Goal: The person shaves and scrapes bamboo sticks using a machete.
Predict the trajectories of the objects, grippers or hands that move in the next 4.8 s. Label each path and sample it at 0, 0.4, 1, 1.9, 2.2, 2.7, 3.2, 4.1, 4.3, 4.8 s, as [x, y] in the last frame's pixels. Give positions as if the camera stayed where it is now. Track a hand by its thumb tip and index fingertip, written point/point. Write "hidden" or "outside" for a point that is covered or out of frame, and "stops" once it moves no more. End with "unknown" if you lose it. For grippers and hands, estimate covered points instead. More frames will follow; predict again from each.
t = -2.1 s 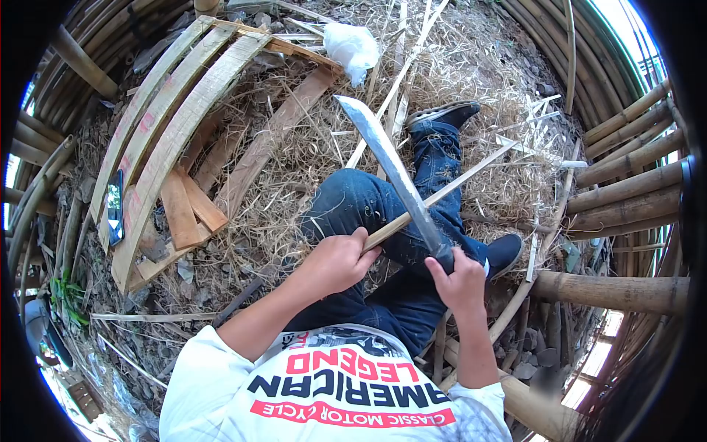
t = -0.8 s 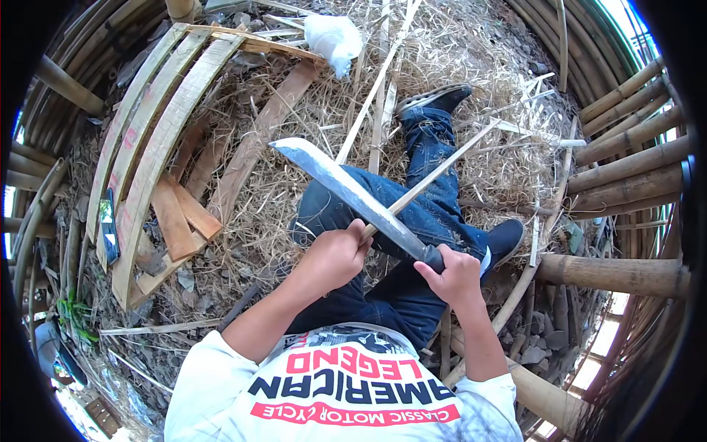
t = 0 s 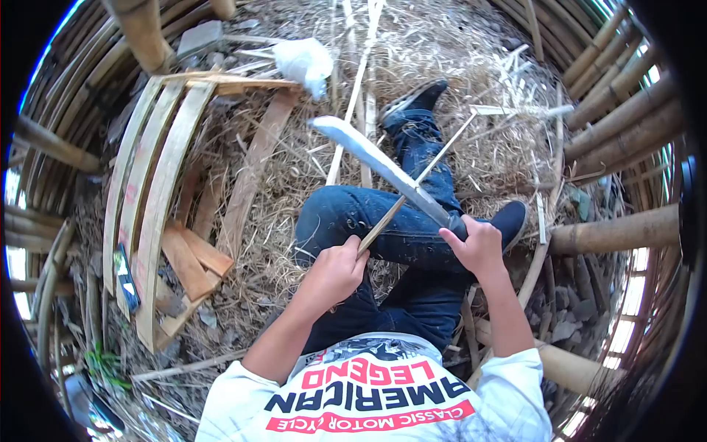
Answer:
machete with black handle: [391, 170] [350, 203] [420, 153] [407, 155] [361, 189] [448, 134] [407, 155] [461, 190] [475, 178] [446, 173]
flat bamboo strip: [414, 185] [411, 179] [417, 185] [416, 171] [411, 174] [411, 187] [407, 156] [422, 187] [426, 186] [417, 178]
left hand: [364, 252]/[355, 254] [361, 252]/[352, 257] [365, 248]/[354, 251] [366, 244]/[356, 249] [365, 246]/[360, 252] [365, 251]/[355, 257] [355, 248]/[353, 258] [372, 253]/[368, 261] [370, 256]/[366, 262] [366, 253]/[359, 266]
right hand: [437, 231]/[465, 234] [409, 246]/[443, 239] [454, 210]/[477, 216] [440, 222]/[453, 227] [420, 234]/[449, 231] [463, 203]/[476, 209] [413, 254]/[419, 254] [434, 268]/[432, 263] [448, 256]/[445, 250] [438, 238]/[434, 237]

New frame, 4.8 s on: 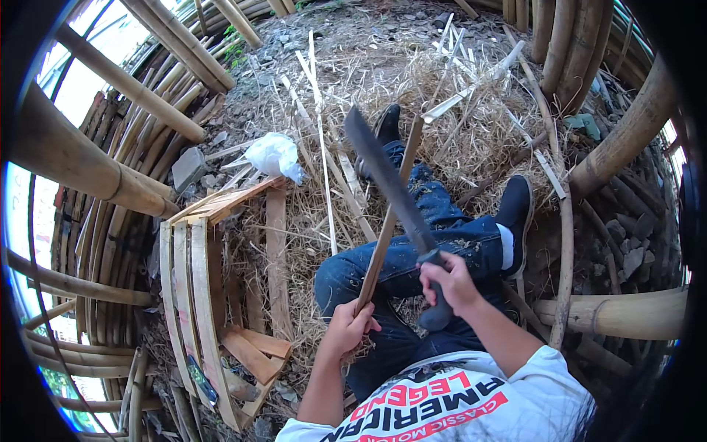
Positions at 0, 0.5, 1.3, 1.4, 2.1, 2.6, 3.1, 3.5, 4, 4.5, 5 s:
machete with black handle: [404, 208] [440, 181] [409, 208] [417, 202] [428, 193] [409, 215] [422, 191] [405, 222] [398, 236] [383, 227] [386, 222]
flat bamboo strip: [390, 221] [402, 225] [390, 227] [392, 227] [389, 227] [385, 231] [384, 232] [384, 236] [376, 242] [373, 235] [376, 233]
left hand: [372, 304]/[372, 317] [375, 310]/[376, 317] [371, 310]/[371, 317] [372, 308]/[373, 316] [381, 315]/[368, 320] [383, 321]/[365, 321] [382, 320]/[366, 319] [383, 321]/[367, 317] [379, 325]/[363, 319] [379, 320]/[362, 318] [380, 318]/[364, 317]
right hand: [423, 269]/[421, 268] [467, 240]/[469, 253] [447, 265]/[449, 277] [456, 256]/[457, 270] [461, 243]/[457, 261] [444, 264]/[445, 278] [449, 247]/[448, 266] [440, 273]/[442, 288] [436, 282]/[436, 301] [427, 275]/[432, 289] [425, 275]/[429, 289]

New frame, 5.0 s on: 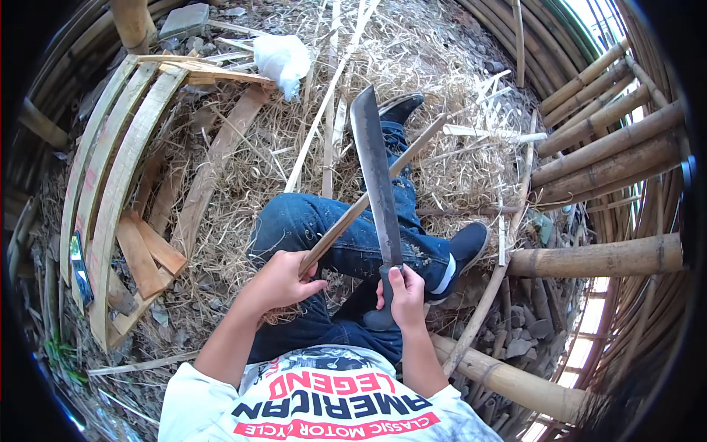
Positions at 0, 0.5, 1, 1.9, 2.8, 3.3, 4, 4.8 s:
machete with black handle: [380, 194] [398, 199] [380, 196] [345, 222] [335, 216] [388, 192] [419, 161] [441, 162]
flat bamboo strip: [367, 199] [376, 198] [370, 187] [376, 202] [370, 195] [382, 208] stops
right hand: [392, 266]/[384, 280] [402, 265]/[392, 278] [371, 287]/[390, 275] [405, 267]/[418, 260] [403, 256]/[413, 246] [440, 239]/[453, 231] [454, 225]/[463, 220] [472, 226]/[480, 223]

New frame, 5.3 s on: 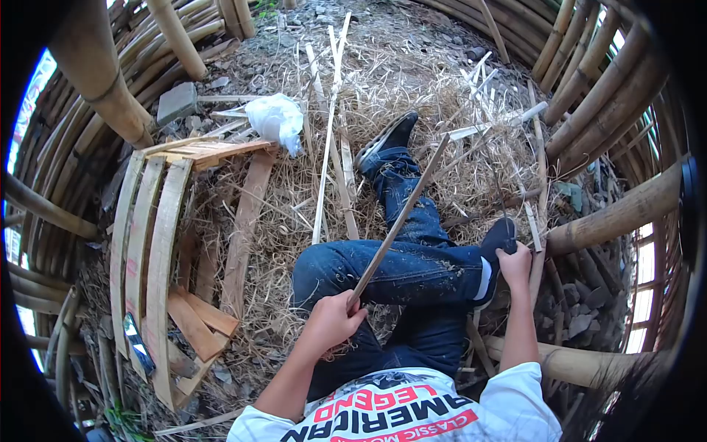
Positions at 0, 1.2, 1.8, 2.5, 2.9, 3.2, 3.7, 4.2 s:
machete with black handle: hidden [456, 213] [450, 213] [448, 209] [449, 211] [448, 207] [519, 184] [307, 279]
flat bamboo strip: [400, 221] [375, 239] [383, 224] [376, 215] stops
left hand: [366, 313]/[350, 311] [368, 321]/[353, 319] [376, 335]/[345, 293] [382, 339]/[351, 297] [351, 331]/[335, 319] [344, 325]/[336, 319] [343, 318]/[335, 316] [345, 317]/[333, 319]
right hand: [498, 249]/[504, 245] [472, 258]/[480, 255] [468, 257]/[479, 253] [470, 259]/[481, 255] [470, 257]/[480, 254] [468, 258]/[480, 253] [478, 262]/[482, 264] [395, 313]/[398, 295]

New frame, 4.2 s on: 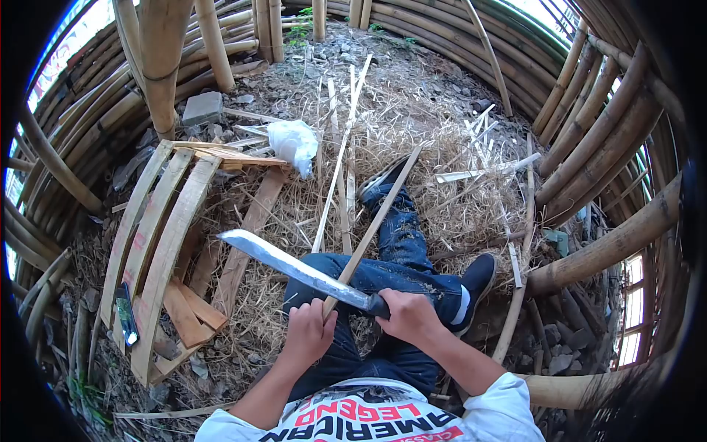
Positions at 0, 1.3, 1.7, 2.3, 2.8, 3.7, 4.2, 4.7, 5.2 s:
machete with black handle: [306, 274] [376, 216] [362, 233] [397, 196] [378, 209] [359, 225] [370, 204] [320, 255] [323, 245]
flat bamboo strip: [371, 231] [370, 244] [367, 247] [372, 246] [372, 246] [369, 245] [366, 246] [366, 244] [371, 243]
right hand: [379, 315]/[383, 298] [432, 265]/[439, 254] [428, 272]/[433, 261] [444, 251]/[452, 242] [436, 257]/[443, 247] [423, 262]/[430, 253] [420, 251]/[425, 245] [380, 300]/[386, 291] [353, 316]/[366, 315]

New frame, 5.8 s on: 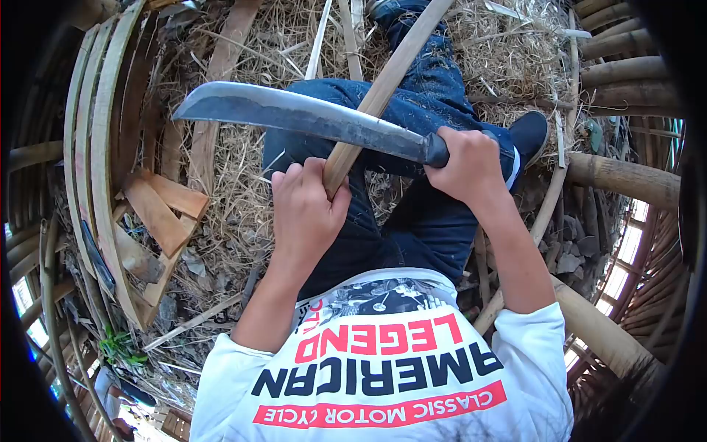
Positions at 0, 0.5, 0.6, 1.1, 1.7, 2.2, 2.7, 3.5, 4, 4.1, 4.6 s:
machete with black handle: [326, 119] [365, 81] [344, 89] [416, 36] [467, 15] [301, 127] [358, 88] [401, 53] [418, 43] [404, 51] [420, 37]
flat bamboo strip: [381, 91] [397, 85] [394, 88] [392, 85] [393, 97] [395, 98] [384, 101] [374, 104] [375, 107] [378, 100] [380, 102]
right hand: [430, 157]/[441, 148] [449, 151]/[459, 146] [446, 146]/[457, 141] [468, 106]/[475, 110] [482, 77]/[489, 84] [387, 198]/[397, 190] [426, 161]/[438, 156] [434, 132]/[443, 131] [452, 118]/[460, 119] [444, 124]/[452, 126] [453, 112]/[461, 114]

